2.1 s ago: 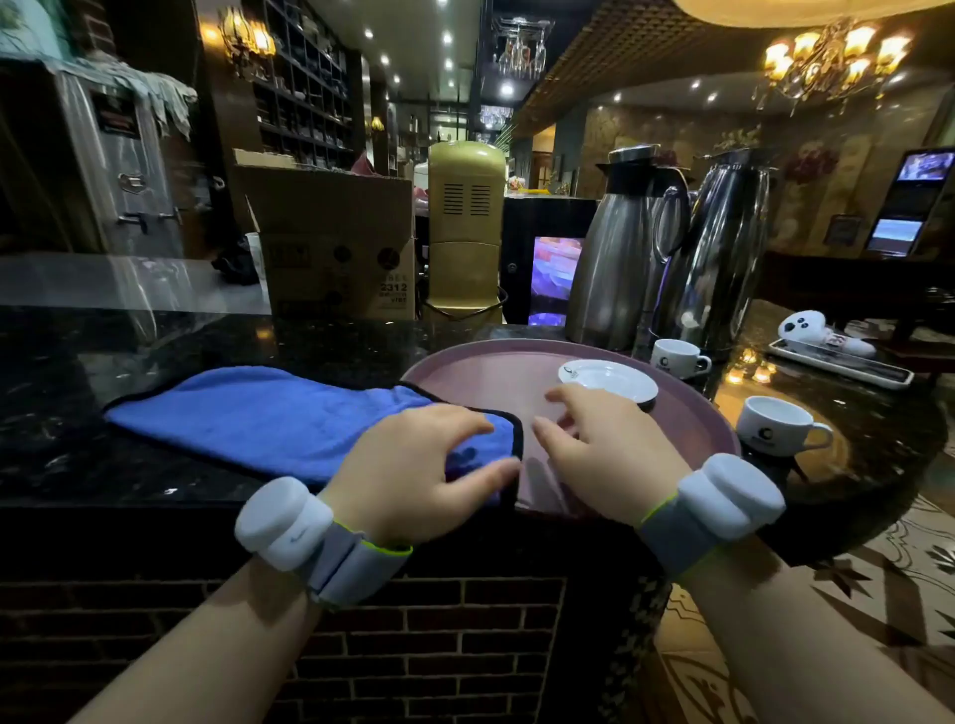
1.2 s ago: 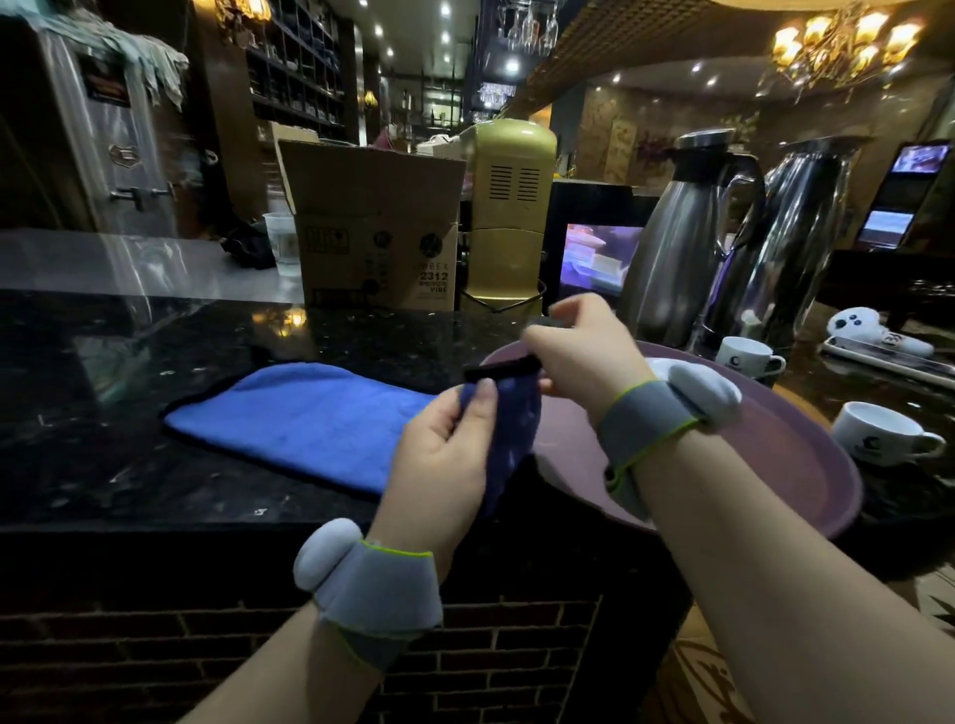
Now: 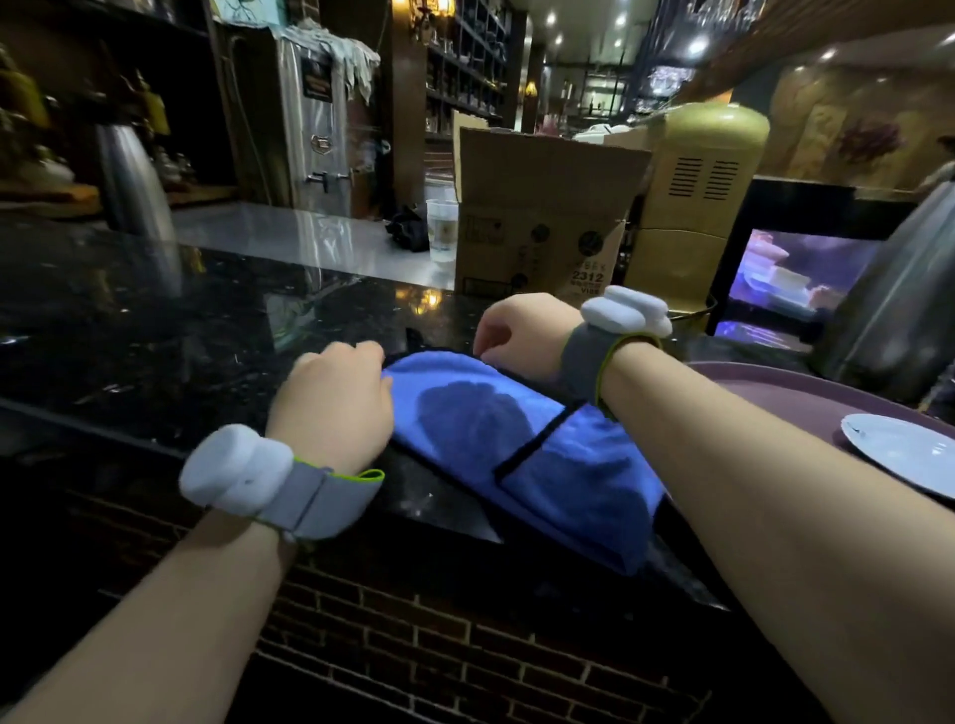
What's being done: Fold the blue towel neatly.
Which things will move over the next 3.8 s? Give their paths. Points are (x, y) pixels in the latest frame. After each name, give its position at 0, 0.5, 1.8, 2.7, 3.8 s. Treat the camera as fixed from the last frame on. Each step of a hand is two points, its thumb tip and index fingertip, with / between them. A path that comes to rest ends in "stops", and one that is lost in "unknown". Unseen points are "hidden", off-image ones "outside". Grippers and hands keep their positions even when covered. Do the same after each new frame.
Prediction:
blue towel: (507, 443) (499, 448) (535, 433) (502, 420) (523, 377)
left hand: (384, 375)/(372, 366) (368, 368)/(355, 352) (663, 555)/(646, 512) (426, 412)/(459, 396) (493, 347)/(489, 342)
right hand: (489, 346)/(473, 349) (429, 358)/(407, 347) (621, 427)/(633, 392) (489, 348)/(495, 358) (558, 366)/(562, 363)

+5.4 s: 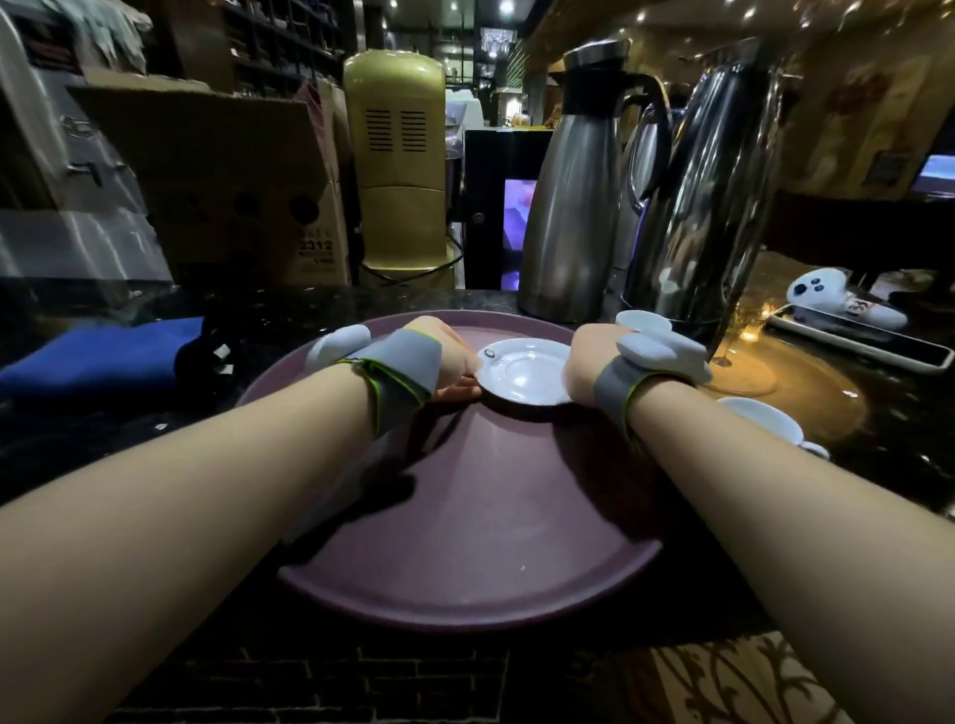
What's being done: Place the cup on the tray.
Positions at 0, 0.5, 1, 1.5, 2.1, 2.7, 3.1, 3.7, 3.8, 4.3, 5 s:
white saucer: (527, 372) (393, 407) (384, 407) (393, 410) (403, 414) stops
white cup with logo: (761, 424) (761, 424) (761, 424) (761, 424) (718, 427) (592, 372) (510, 423) (498, 432) stops
white cup with logo: (643, 322) (643, 322) (643, 322) (643, 322) (643, 322) (643, 322) (643, 322) (643, 322) (643, 322) (639, 336) (627, 303)
left hand: (476, 385)/(484, 384) (331, 413)/(346, 411) (317, 406)/(338, 408) (519, 379)/(543, 353) (753, 482)/(714, 385) (615, 424)/(585, 361) (516, 474)/(489, 409) (493, 488)/(471, 415) (495, 489)/(472, 411) (617, 321)/(591, 309) (590, 306)/(603, 285)
right hand: (570, 364)/(577, 359) (462, 383)/(473, 380) (458, 394)/(467, 393) (524, 361)/(526, 360) (806, 426)/(796, 409) (666, 364)/(649, 350) (566, 408)/(562, 402) (547, 414)/(543, 412) (542, 415)/(540, 410) (677, 324)/(689, 331) (669, 298)/(666, 311)

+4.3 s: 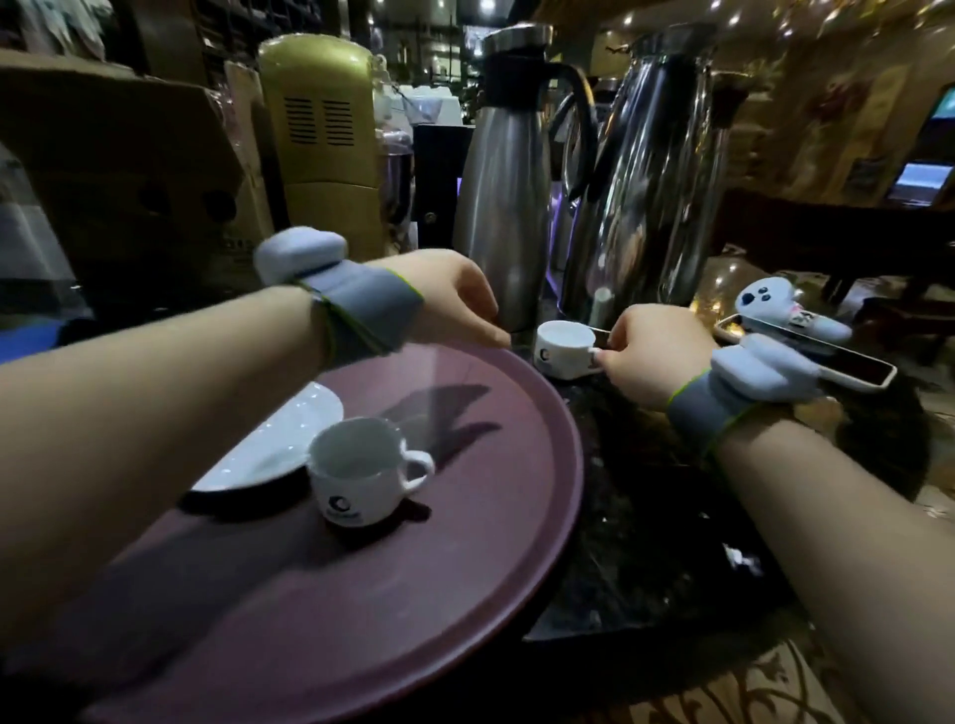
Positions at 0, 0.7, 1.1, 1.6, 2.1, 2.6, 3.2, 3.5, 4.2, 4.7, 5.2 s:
white saucer: (272, 443) (272, 443) (272, 443) (272, 443) (272, 443) (272, 443) (272, 443) (193, 462) outside hidden hidden
white cup with logo: (358, 472) (358, 472) (358, 472) (358, 472) (358, 472) (358, 472) (358, 472) (340, 486) outside hidden outside
white cup with logo: (564, 349) (550, 314) (417, 355) (397, 378) (396, 381) (396, 381) (396, 381) (352, 377) outside hidden outside
round purple tray: (306, 522) (306, 522) (306, 522) (306, 522) (306, 522) (299, 491) (309, 507) (264, 543) outside hidden hidden
left hand: (517, 337)/(499, 322) (502, 318)/(522, 294) (384, 387)/(383, 348) (369, 408)/(358, 373) (342, 394)/(341, 358) (143, 407)/(161, 370) (64, 476)/(108, 405) outside unknown
right hand: (594, 339)/(612, 346) (586, 311)/(587, 324) (458, 344)/(452, 354) (438, 367)/(435, 373) (440, 376)/(452, 372) (518, 407)/(562, 391) (563, 452)/(577, 425) (552, 432)/(556, 414) outside outside outside

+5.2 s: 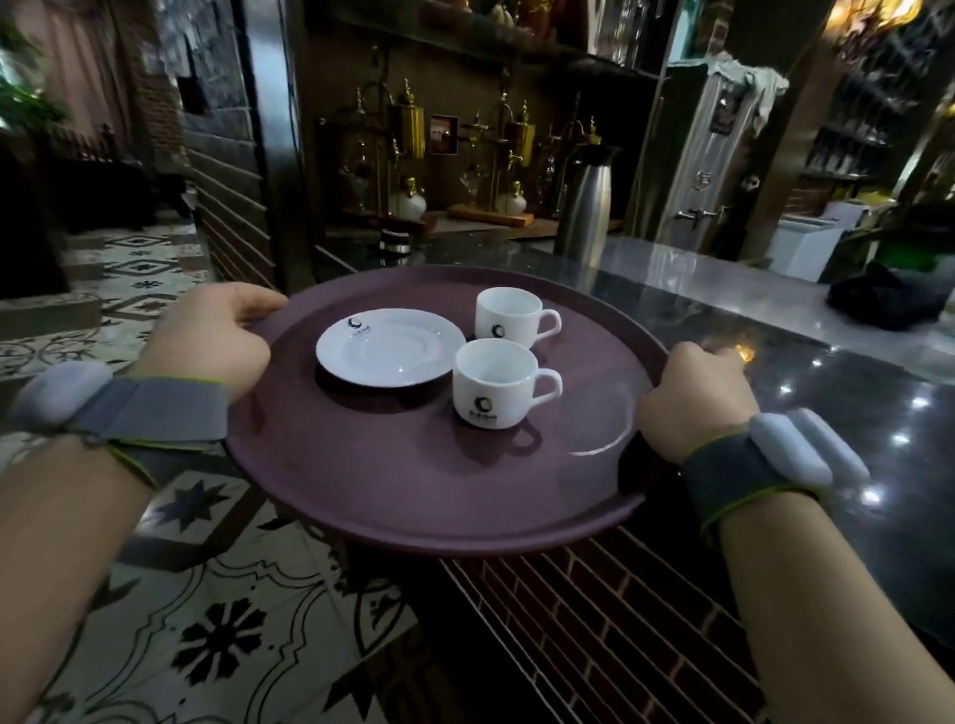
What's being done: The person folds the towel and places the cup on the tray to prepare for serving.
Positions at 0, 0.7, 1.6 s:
white saucer: (389, 348) (514, 282) (551, 301)
white cup with logo: (495, 384) (563, 322) (606, 346)
white cup with logo: (509, 315) (592, 282) (630, 306)
round purple tray: (445, 403) (521, 313) (560, 330)
left hand: (274, 338)/(294, 298) (459, 256)/(475, 236) (487, 279)/(520, 264)
right hand: (650, 397)/(665, 384) (645, 348)/(687, 350) (686, 374)/(728, 373)

